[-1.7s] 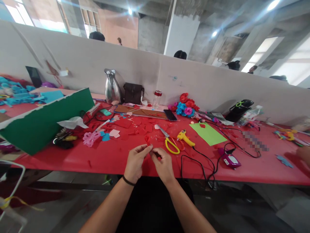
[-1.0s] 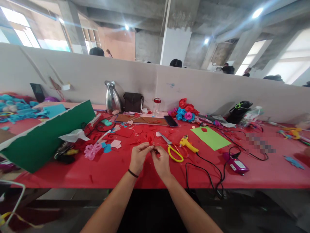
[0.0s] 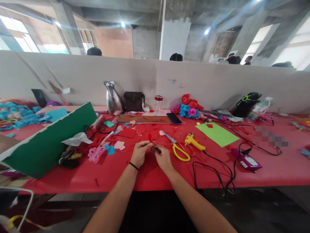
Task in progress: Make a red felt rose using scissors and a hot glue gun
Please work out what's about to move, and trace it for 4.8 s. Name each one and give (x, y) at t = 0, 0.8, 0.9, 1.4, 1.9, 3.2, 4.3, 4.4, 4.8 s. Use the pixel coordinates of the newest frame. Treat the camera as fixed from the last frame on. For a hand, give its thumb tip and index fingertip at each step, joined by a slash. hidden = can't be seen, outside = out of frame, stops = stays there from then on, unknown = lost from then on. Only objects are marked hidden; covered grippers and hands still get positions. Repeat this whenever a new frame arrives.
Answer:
red felt rose bud: (151, 138) (150, 138) (150, 138) (151, 137) (152, 139) (133, 138) (140, 137) stops
left hand: (154, 144)/(152, 145) (153, 144)/(152, 145) (153, 144)/(151, 145) (153, 144)/(151, 145) (153, 143)/(153, 145) (141, 137)/(139, 139) (151, 138)/(147, 140) stops
right hand: (153, 149)/(150, 149) (153, 139)/(153, 140) (153, 138)/(153, 140) (154, 138)/(154, 140) (152, 139)/(153, 141) (157, 137)/(156, 137) (152, 139)/(153, 135) stops

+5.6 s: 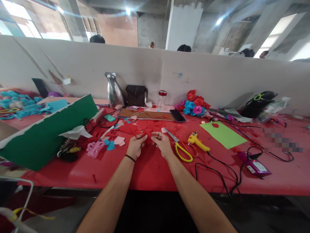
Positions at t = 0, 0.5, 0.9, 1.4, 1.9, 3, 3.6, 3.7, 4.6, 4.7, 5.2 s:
red felt rose bud: (139, 135) (136, 136) (135, 136) (137, 137) (128, 137) (134, 137) (134, 135) (136, 135) (148, 138) (148, 133) (149, 135)
red felt petal: (149, 134) (149, 136) (150, 137) (147, 136) (133, 130) (142, 133) (143, 132) (144, 133) (157, 149) (158, 151) (155, 153)
yellow hot glue gun: (197, 142) (197, 142) (197, 142) (197, 142) (197, 142) (197, 142) (197, 142) (197, 142) (197, 142) (195, 140) (202, 136)
left hand: (150, 137)/(146, 137) (148, 136)/(145, 132) (147, 134)/(142, 136) (145, 135)/(138, 137) (132, 129)/(126, 137) (140, 131)/(134, 136) (143, 133)/(140, 134) (144, 133)/(142, 135) (159, 147)/(155, 147) (160, 147)/(155, 148) (153, 148)/(152, 149)
right hand: (152, 138)/(152, 134) (152, 137)/(155, 135) (155, 135)/(156, 135) (148, 144)/(145, 133) (154, 127)/(151, 126) (143, 128)/(144, 133) (143, 134)/(144, 133) (145, 135)/(146, 135) (193, 149)/(190, 147) (200, 147)/(198, 140) (201, 142)/(203, 137)

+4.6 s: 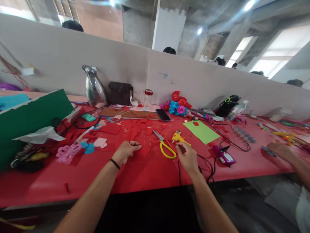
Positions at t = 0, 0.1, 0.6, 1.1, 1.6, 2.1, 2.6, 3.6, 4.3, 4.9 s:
red felt petal: (142, 150) (143, 152) (140, 154) (141, 154) stops
yellow hot glue gun: (179, 138) (179, 138) (184, 134) (161, 150) (157, 153) (157, 152) (158, 150) (158, 163) (155, 164) (173, 144)
left hand: (144, 147)/(140, 148) (145, 147)/(140, 148) (138, 148)/(137, 150) (137, 149)/(138, 149) (138, 150)/(138, 148) (139, 153)/(138, 148) stops
right hand: (177, 147)/(174, 145) (183, 145)/(181, 138) (184, 139)/(185, 135) (157, 156)/(159, 161) (152, 158)/(152, 160) (152, 156)/(154, 160) (153, 154)/(156, 159) (158, 166)/(162, 163) (152, 170)/(159, 166) (173, 149)/(174, 145)

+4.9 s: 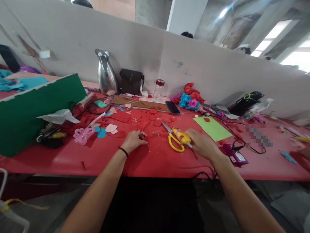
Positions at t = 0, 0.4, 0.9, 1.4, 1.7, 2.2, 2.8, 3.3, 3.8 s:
red felt rose bud: (145, 127) (145, 126) (149, 122) (152, 112) (151, 113) (153, 114) (156, 115) stops
red felt petal: (149, 145) (150, 144) (155, 133) (160, 114) (157, 115) stops
yellow hot glue gun: (182, 137) (190, 131) (195, 133) stops
left hand: (146, 143)/(145, 138) (148, 142)/(148, 137) (153, 135)/(151, 132) (152, 118)/(150, 118) (150, 120)/(148, 119) (153, 121)/(149, 120) stops
right hand: (182, 141)/(183, 137) (186, 132)/(185, 126) (157, 133)/(157, 134) (163, 114)/(163, 115) (161, 117)/(162, 118) stops

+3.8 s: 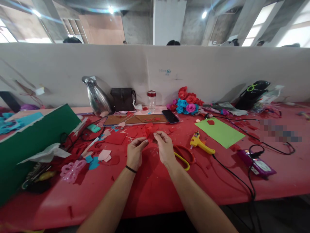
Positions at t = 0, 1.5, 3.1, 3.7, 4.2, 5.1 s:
red felt rose bud: (149, 133) (153, 130) (149, 138) (151, 139) (148, 135) (149, 134)

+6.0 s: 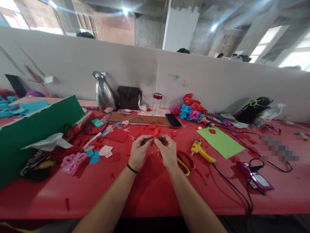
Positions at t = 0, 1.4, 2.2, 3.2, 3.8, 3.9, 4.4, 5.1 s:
right hand: (155, 140)/(156, 140) (158, 138)/(159, 139) (159, 137)/(158, 142) (165, 135)/(162, 143) (159, 137)/(158, 140) (160, 137)/(159, 139) (150, 143)/(149, 142) (148, 144)/(148, 146)

